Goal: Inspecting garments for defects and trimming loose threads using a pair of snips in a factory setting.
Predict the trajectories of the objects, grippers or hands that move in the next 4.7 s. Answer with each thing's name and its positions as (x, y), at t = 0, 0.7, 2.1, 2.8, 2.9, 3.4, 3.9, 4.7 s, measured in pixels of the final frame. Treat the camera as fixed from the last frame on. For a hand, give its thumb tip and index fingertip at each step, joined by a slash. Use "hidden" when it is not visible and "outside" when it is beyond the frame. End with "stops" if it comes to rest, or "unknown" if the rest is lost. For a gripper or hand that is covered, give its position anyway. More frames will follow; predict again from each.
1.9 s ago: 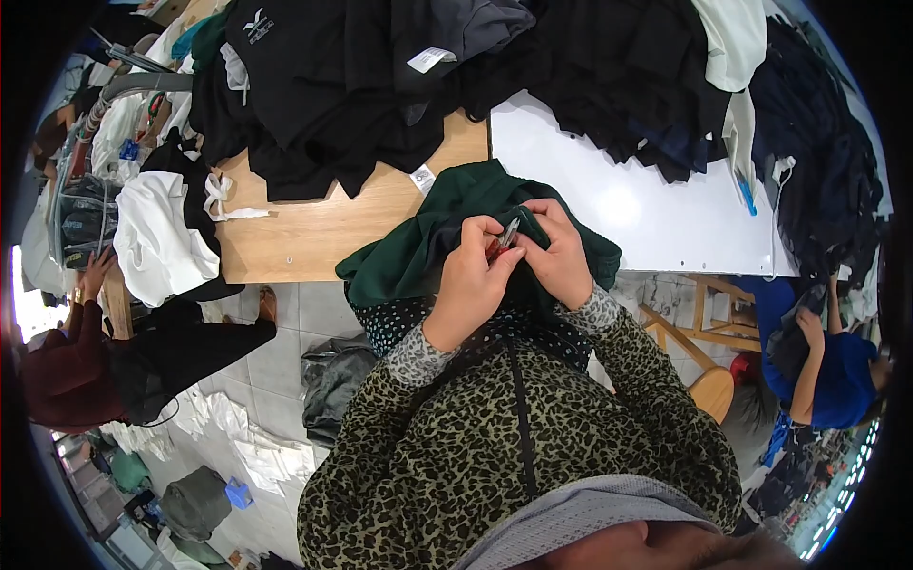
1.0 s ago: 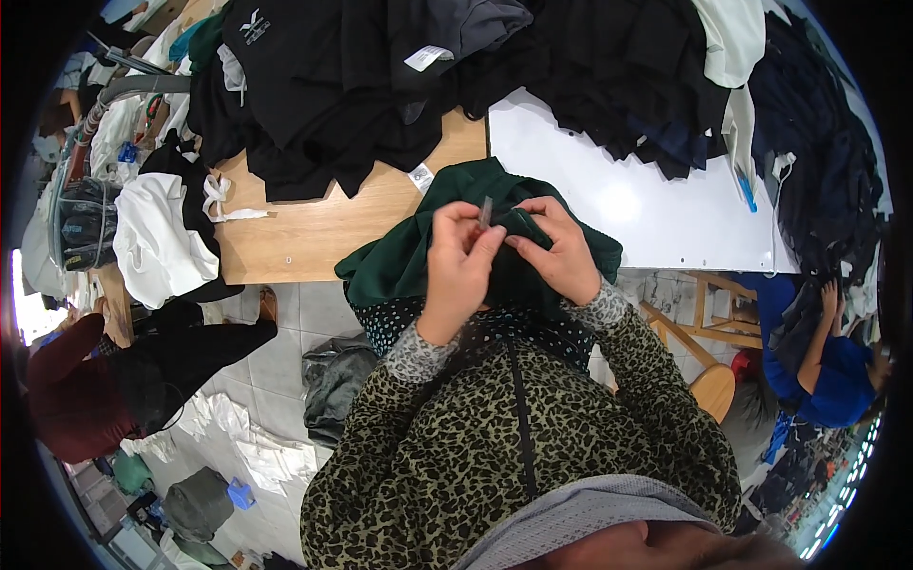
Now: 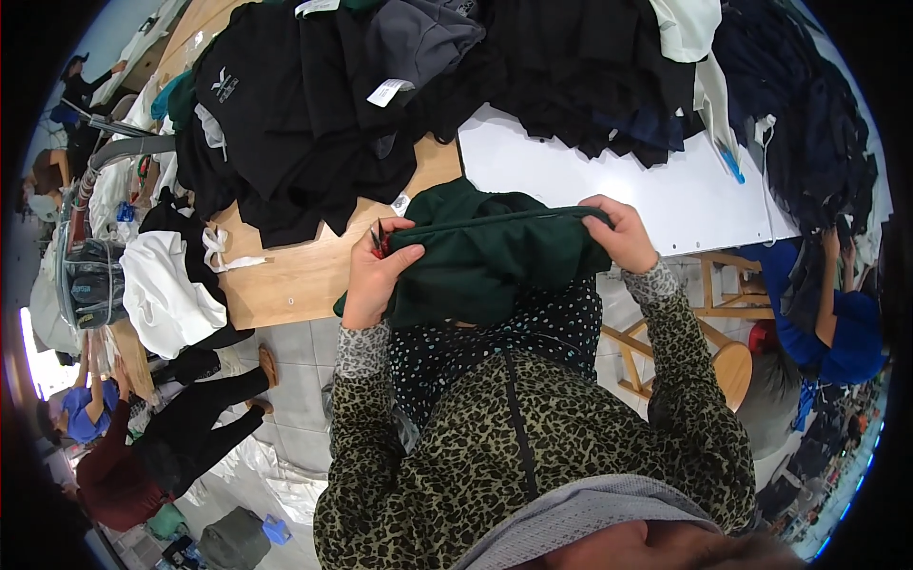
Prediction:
dark green shirt: (478, 256) (477, 258) (446, 270) (458, 267) (459, 267) (466, 265) (472, 266) (475, 273)
red thread snips: (379, 241) (362, 250) (372, 246) (406, 251) (408, 251) (415, 249) (437, 224) (466, 211)
left hand: (423, 250)/(410, 226) (406, 254)/(383, 229) (407, 240)/(401, 234) (445, 240)/(437, 233) (446, 241)/(438, 234) (453, 240)/(445, 233) (449, 236)/(437, 199) (462, 223)/(454, 195)
right hand: (585, 221)/(575, 212) (585, 225)/(579, 215) (498, 220)/(494, 209) (500, 219)/(494, 212) (502, 220)/(497, 214) (500, 219)/(494, 211) (494, 197)/(490, 198) (490, 195)/(486, 196)

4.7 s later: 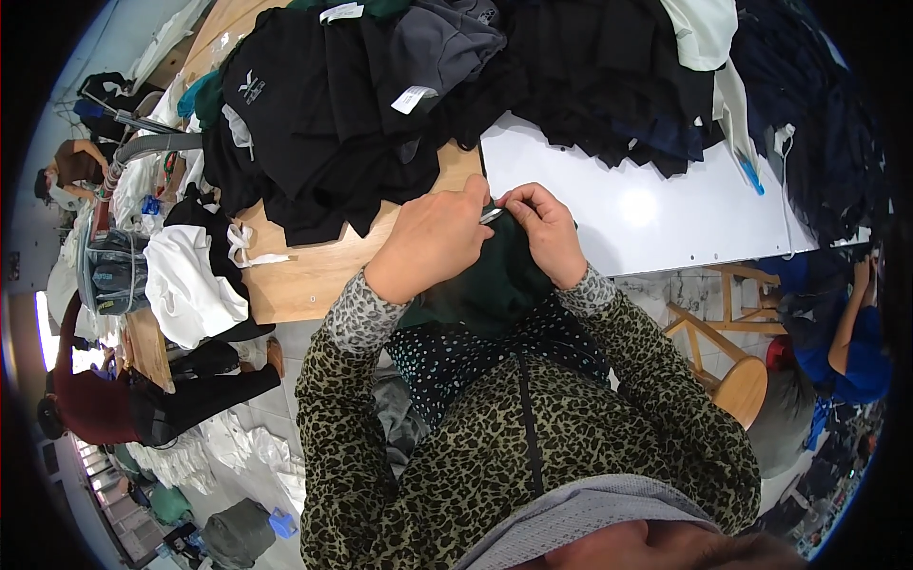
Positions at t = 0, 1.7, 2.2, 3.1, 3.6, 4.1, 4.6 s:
dark green shirt: (492, 278) (459, 237) (469, 240) (477, 247) (476, 255) (469, 253) (518, 279)
red thread snips: (485, 218) (468, 257) (459, 263) (441, 248) (432, 246) (470, 244) (514, 242)
left hand: (481, 229)/(474, 202) (491, 254)/(479, 250) (489, 269)/(486, 253) (466, 237)/(466, 238) (449, 237)/(451, 236) (432, 262)/(433, 253) (520, 243)/(514, 221)
right hand: (509, 202)/(505, 203) (500, 283)/(502, 269) (512, 227)/(508, 228) (510, 264)/(507, 263) (529, 253)/(534, 237) (567, 180)/(548, 167) (585, 212)/(565, 205)

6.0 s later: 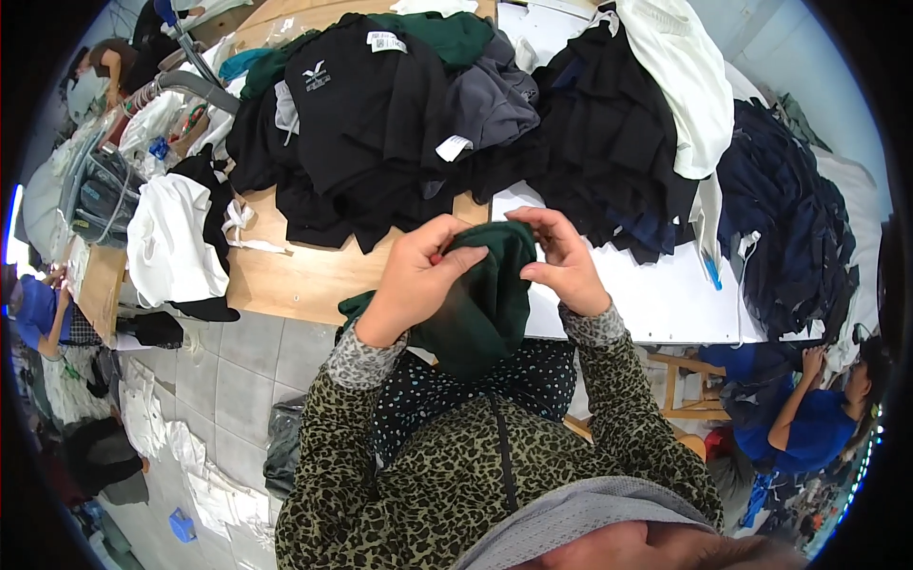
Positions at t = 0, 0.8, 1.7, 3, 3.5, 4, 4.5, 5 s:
dark green shirt: (478, 302) (502, 292) (499, 300) (482, 311) (492, 297) (496, 297) (492, 276) (483, 266)
red thread snips: hidden (393, 242) (425, 256) (422, 259) (390, 257) (478, 287) (454, 254) (458, 314)
left hand: (480, 249)/(477, 245) (429, 258)/(416, 232) (456, 260)/(444, 251) (459, 269)/(450, 253) (412, 262)/(405, 246) (479, 292)/(476, 281) (462, 256)/(459, 250) (461, 317)/(460, 306)
right hand: (518, 271)/(520, 213) (606, 253)/(607, 249) (576, 263)/(578, 254) (494, 275)/(484, 262) (577, 254)/(580, 243) (582, 285)/(581, 282) (605, 271)/(604, 270) (562, 322)/(560, 315)

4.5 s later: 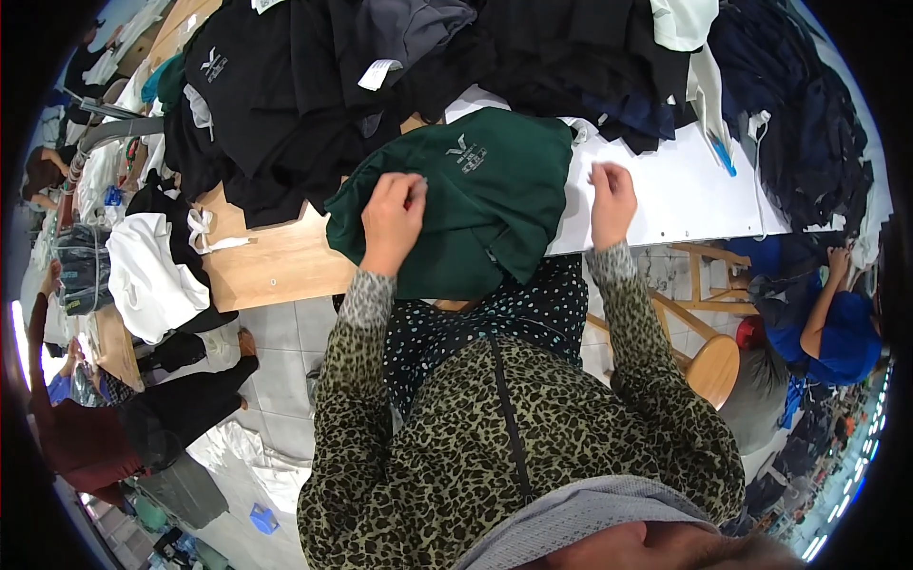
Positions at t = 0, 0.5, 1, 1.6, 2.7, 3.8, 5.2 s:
dark green shirt: (464, 199) (451, 191) (462, 191) (441, 188) (440, 194) stops
red thread snips: (414, 188) (437, 251) (346, 209) (490, 232) (439, 237) (456, 260) hidden
left hand: (423, 187)/(418, 182) (441, 253)/(437, 241) (349, 205)/(348, 192) (501, 229)/(491, 197) (459, 232)/(456, 219) (485, 243)/(484, 228) (482, 231)/(479, 218)
right hand: (596, 168)/(596, 167) (556, 236)/(552, 228) (587, 186)/(580, 180) (560, 190)/(553, 183) (552, 219)/(552, 201) (502, 232)/(507, 227) (500, 230)/(502, 223)

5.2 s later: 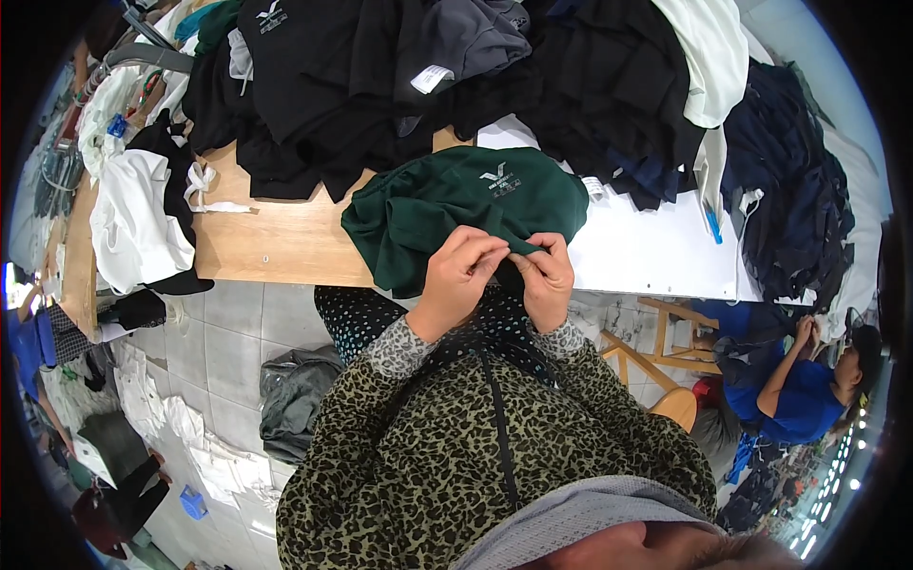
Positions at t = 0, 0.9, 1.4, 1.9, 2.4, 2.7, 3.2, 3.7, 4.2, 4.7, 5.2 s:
red thread snips: hidden (490, 259) (483, 252) (478, 244) (455, 231) (446, 255) (417, 180) (419, 204) (440, 227) (463, 252) (487, 280)
left hand: (499, 252)/(499, 238) (503, 272)/(485, 242) (499, 264)/(481, 239) (507, 248)/(502, 222) (490, 230)/(490, 238) (484, 252)/(471, 247) (447, 180)/(445, 182) (441, 192)/(429, 174) (513, 253)/(516, 245) (497, 282)/(494, 276) (500, 282)/(506, 265)
right hand: (512, 255)/(516, 248) (513, 256)/(519, 252) (510, 256)/(517, 251) (521, 246)/(523, 241) (514, 245)/(519, 241) (513, 246)/(518, 242) (509, 294)/(543, 262) (530, 239)/(536, 224) (572, 252)/(575, 240) (577, 271)/(570, 260) (567, 269)/(557, 246)

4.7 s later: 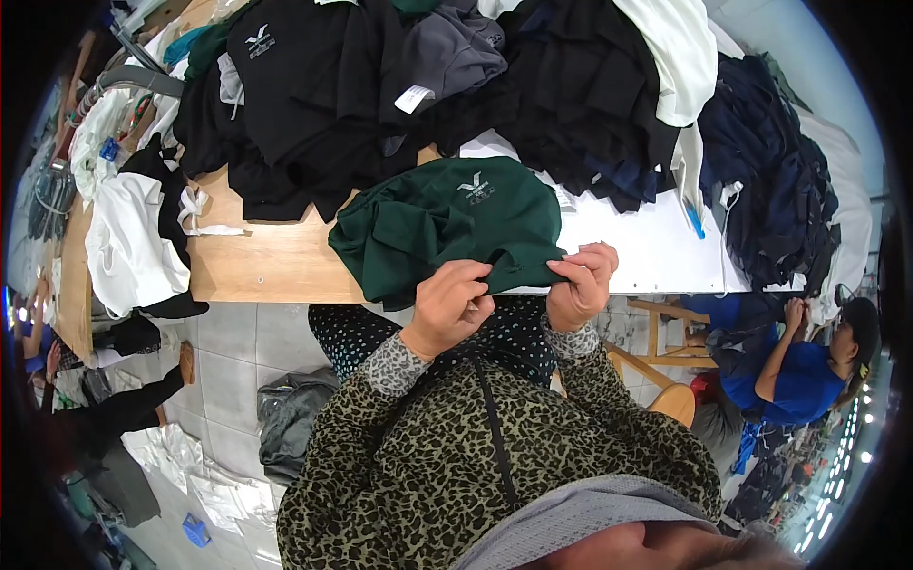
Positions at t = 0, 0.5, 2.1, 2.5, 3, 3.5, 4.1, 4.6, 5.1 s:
red thread snips: (450, 264) (475, 288) (459, 251) (468, 250) (479, 273) (472, 253) (506, 277) (482, 267) (499, 276)
left hand: (484, 290)/(481, 284) (488, 290)/(492, 274) (485, 253)/(483, 259) (501, 256)/(498, 263) (509, 266)/(514, 257) (496, 254)/(491, 244) (519, 289)/(502, 269) (496, 275)/(480, 258) (507, 290)/(492, 264)
right hand: (561, 275)/(553, 264) (552, 273)/(540, 252) (519, 263)/(510, 251) (542, 250)/(519, 255) (537, 236)/(514, 253) (545, 232)/(524, 271) (543, 239)/(519, 265) (516, 270)/(517, 255) (515, 273)/(517, 255)

